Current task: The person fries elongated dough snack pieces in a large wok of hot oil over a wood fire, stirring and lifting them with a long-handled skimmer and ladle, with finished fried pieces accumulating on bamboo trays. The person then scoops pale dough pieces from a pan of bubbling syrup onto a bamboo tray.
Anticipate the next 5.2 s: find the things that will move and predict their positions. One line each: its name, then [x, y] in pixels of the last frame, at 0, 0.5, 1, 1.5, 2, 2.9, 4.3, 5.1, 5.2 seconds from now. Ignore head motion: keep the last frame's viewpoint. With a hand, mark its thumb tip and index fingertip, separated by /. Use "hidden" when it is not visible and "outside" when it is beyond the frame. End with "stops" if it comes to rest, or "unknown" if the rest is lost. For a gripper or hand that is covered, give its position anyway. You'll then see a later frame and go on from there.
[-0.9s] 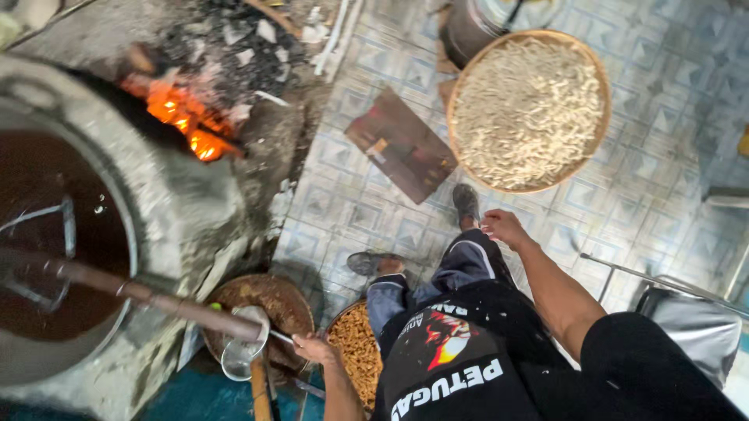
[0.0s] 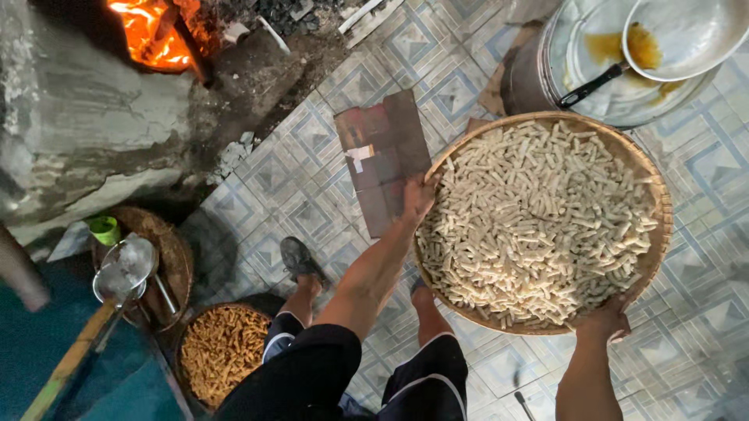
round woven bamboo tray of pale dough pieces: [542, 222] [472, 270] [188, 315] outside outside outside outside outside outside
left hand: [443, 168]/[436, 177] [392, 211]/[392, 217] [158, 288]/[173, 293] [11, 298]/[34, 288] outside outside outside outside outside
right hand: [636, 276]/[615, 288] [607, 351]/[594, 336] [438, 285]/[447, 289] [176, 118]/[220, 132] outside outside outside outside outside

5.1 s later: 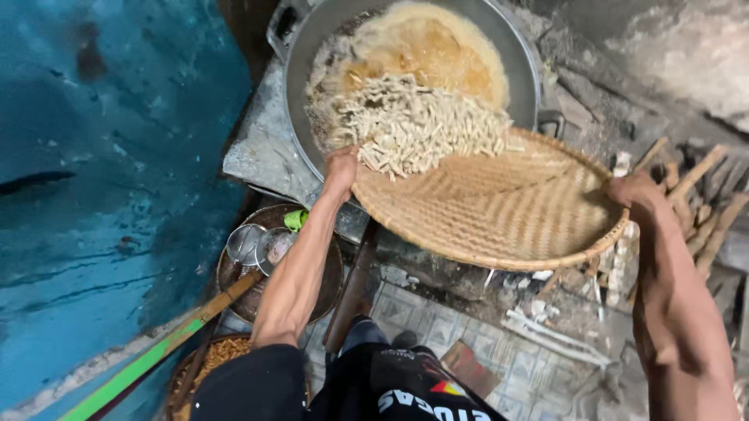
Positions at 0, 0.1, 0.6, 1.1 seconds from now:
round woven bamboo tray of pale dough pieces: [486, 191] [483, 202] [453, 268] [457, 334]
left hand: [355, 155]/[363, 151] [353, 162]/[359, 152] [344, 257]/[334, 241] [357, 318]/[353, 307]
right hand: [586, 192]/[605, 195] [586, 196]/[602, 200] [553, 290]/[556, 297] [551, 350]/[547, 357]

